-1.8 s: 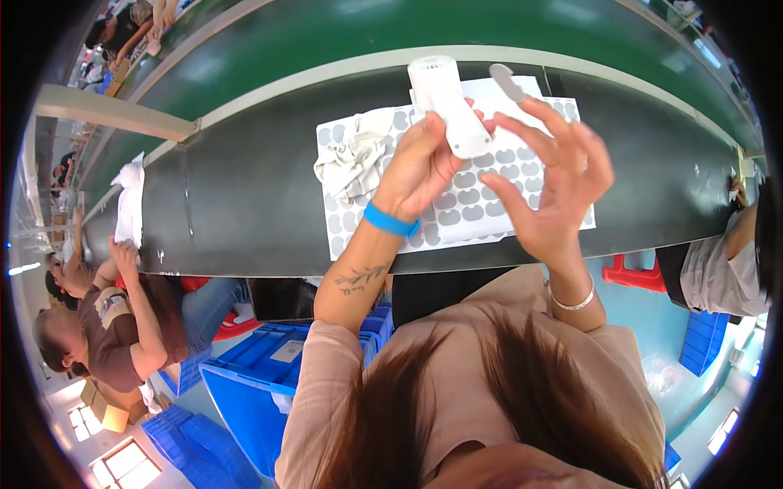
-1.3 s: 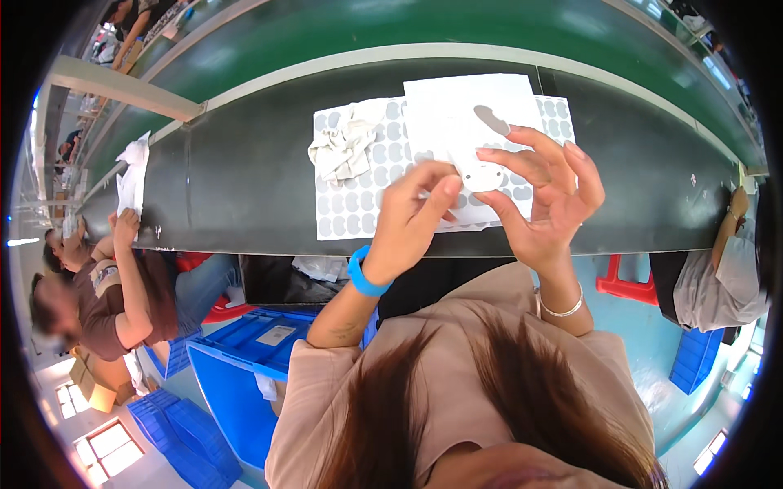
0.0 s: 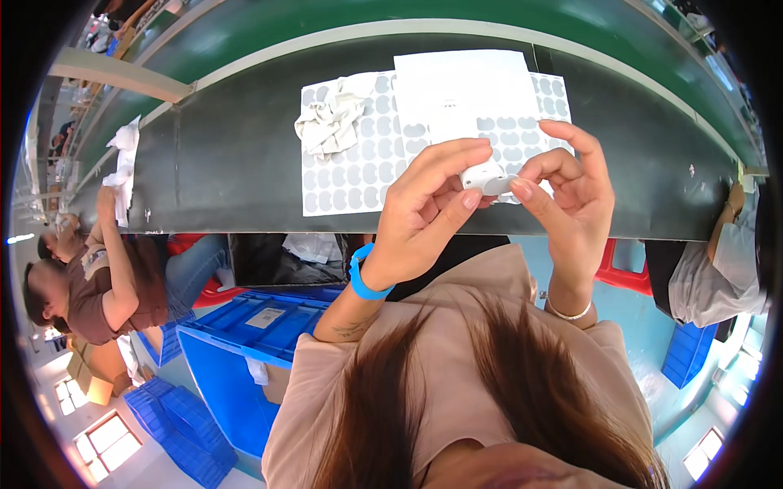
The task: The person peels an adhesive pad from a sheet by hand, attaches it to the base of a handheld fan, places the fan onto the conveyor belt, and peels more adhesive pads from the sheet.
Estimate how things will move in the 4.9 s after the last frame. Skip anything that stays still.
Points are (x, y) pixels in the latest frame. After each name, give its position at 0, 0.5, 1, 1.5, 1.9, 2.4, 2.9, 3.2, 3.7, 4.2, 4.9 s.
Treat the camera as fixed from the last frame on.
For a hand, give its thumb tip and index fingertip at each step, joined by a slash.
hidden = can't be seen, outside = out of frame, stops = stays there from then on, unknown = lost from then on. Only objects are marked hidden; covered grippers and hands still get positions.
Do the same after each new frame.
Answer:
white handheld fan: (462, 137) (478, 137) (477, 138) (477, 134) (478, 130) (476, 132) (468, 127) (453, 135) (420, 101) outside outside
gray oval adhesive pad: (500, 186) (493, 192) (493, 193) (494, 191) (492, 188) (493, 188) (488, 183) (470, 175) (440, 129) (346, 2) outside
left hand: (473, 192)/(489, 150) (470, 195)/(496, 159) (476, 200)/(495, 157) (476, 201)/(495, 157) (476, 197)/(492, 155) (474, 196)/(496, 158) (473, 188)/(492, 155) (472, 176)/(471, 150) (439, 126)/(434, 117) (364, 10)/outside outside
right hand: (515, 184)/(539, 136) (509, 193)/(539, 156) (509, 194)/(542, 166) (507, 191)/(545, 170) (507, 188)/(545, 171) (508, 192)/(544, 175) (527, 179)/(550, 156) (470, 171)/(457, 122) (448, 150)/(439, 108) (465, 134)/(471, 102) (460, 146)/(459, 120)

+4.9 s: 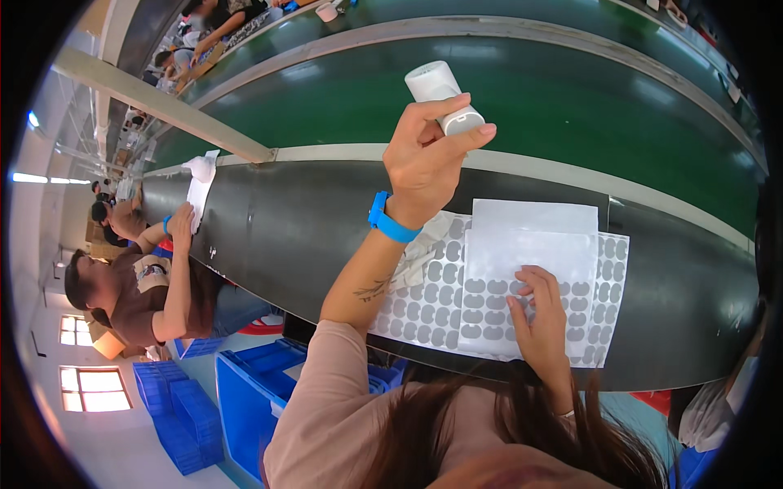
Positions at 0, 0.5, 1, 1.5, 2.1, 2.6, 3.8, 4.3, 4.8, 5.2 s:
white handheld fan: (443, 95) (431, 63) (387, 90) (280, 138) stops
gray oval adhesive pad: (464, 125) (418, 63) hidden hidden hidden hidden hidden hidden hidden hidden
left hand: (466, 133)/(487, 124) (434, 78)/(441, 84) (371, 118)/(377, 114) (493, 207)/(503, 195) (500, 227)/(502, 212) (495, 233)/(498, 217) stops
right hand: (515, 302)/(520, 278) (515, 301)/(516, 285) (512, 302)/(513, 290) (524, 300)/(526, 284) (597, 267)/(594, 258) (581, 289)/(586, 281) (584, 282)/(591, 277) (584, 282)/(591, 272) stops

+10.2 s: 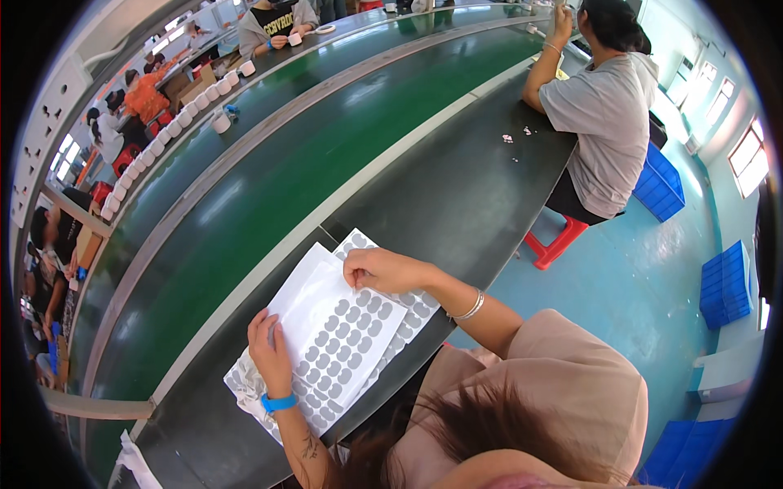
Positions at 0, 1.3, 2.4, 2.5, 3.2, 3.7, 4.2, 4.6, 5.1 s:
gray oval adhesive pad: (360, 276) (357, 235) (354, 236) (353, 236) (354, 238) (353, 239) (353, 240) (354, 232) (374, 167)
left hand: (276, 328)/(274, 319) (279, 325)/(276, 316) (278, 327)/(276, 319) (278, 327)/(275, 319) (277, 326)/(275, 319) (277, 327)/(275, 320) (278, 327)/(276, 320) (276, 326)/(273, 317) (425, 236)/(419, 176)
right hand: (360, 285)/(357, 284) (357, 244)/(360, 207) unknown

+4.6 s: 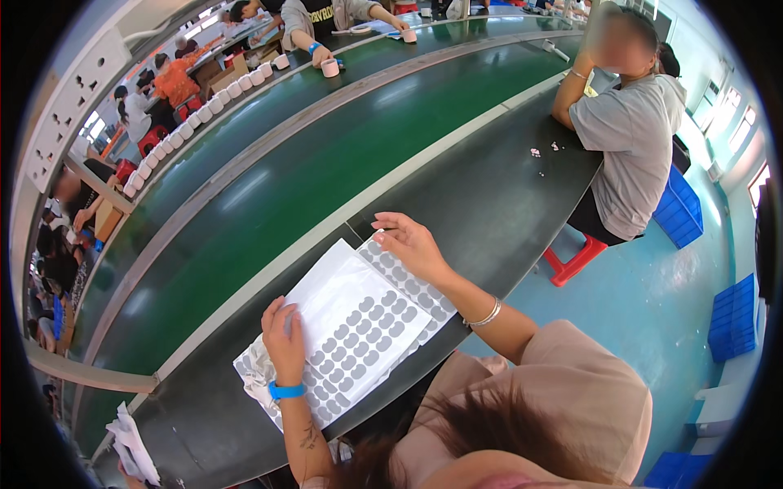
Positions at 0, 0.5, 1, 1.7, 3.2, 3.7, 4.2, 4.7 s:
gray oval adhesive pad: (380, 232) (404, 170) hidden hidden (404, 186) stops
left hand: (294, 317)/(292, 308) (458, 242)/(456, 184) (495, 180)/(466, 68) (412, 147)/(380, 74) unknown
right hand: (378, 236)/(378, 216) (393, 178)/(391, 172) (407, 182)/(406, 164) (406, 189)/(404, 170) (404, 195)/(399, 178) stops

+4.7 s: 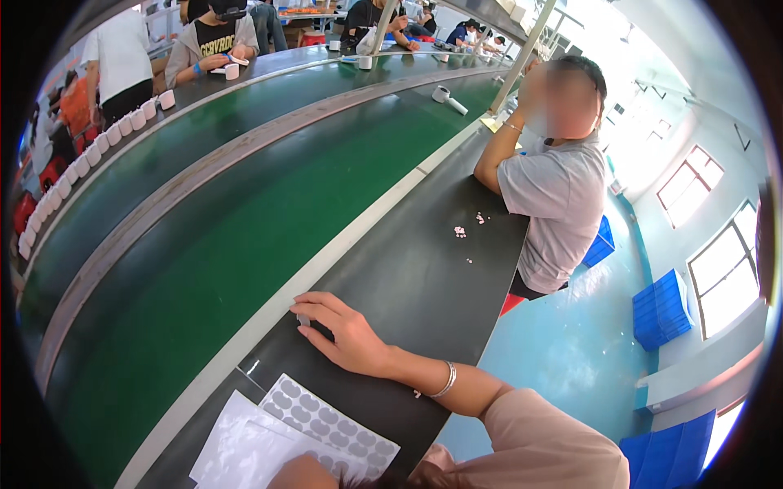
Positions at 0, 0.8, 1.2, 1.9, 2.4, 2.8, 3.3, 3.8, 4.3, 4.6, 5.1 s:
gray oval adhesive pad: (303, 319) (300, 317) (304, 311) (318, 306) (306, 266) (300, 275) (209, 394) (238, 388) (239, 443) (246, 451) (248, 449)
right hand: (303, 329)/(293, 309) (301, 329)/(294, 304) (303, 327)/(298, 298) (313, 316)/(305, 298) (321, 290)/(313, 263) (313, 302)/(304, 274) (250, 417)/(223, 393) (263, 402)/(243, 379) (264, 440)/(236, 409) (269, 455)/(235, 420) (266, 446)/(251, 435)

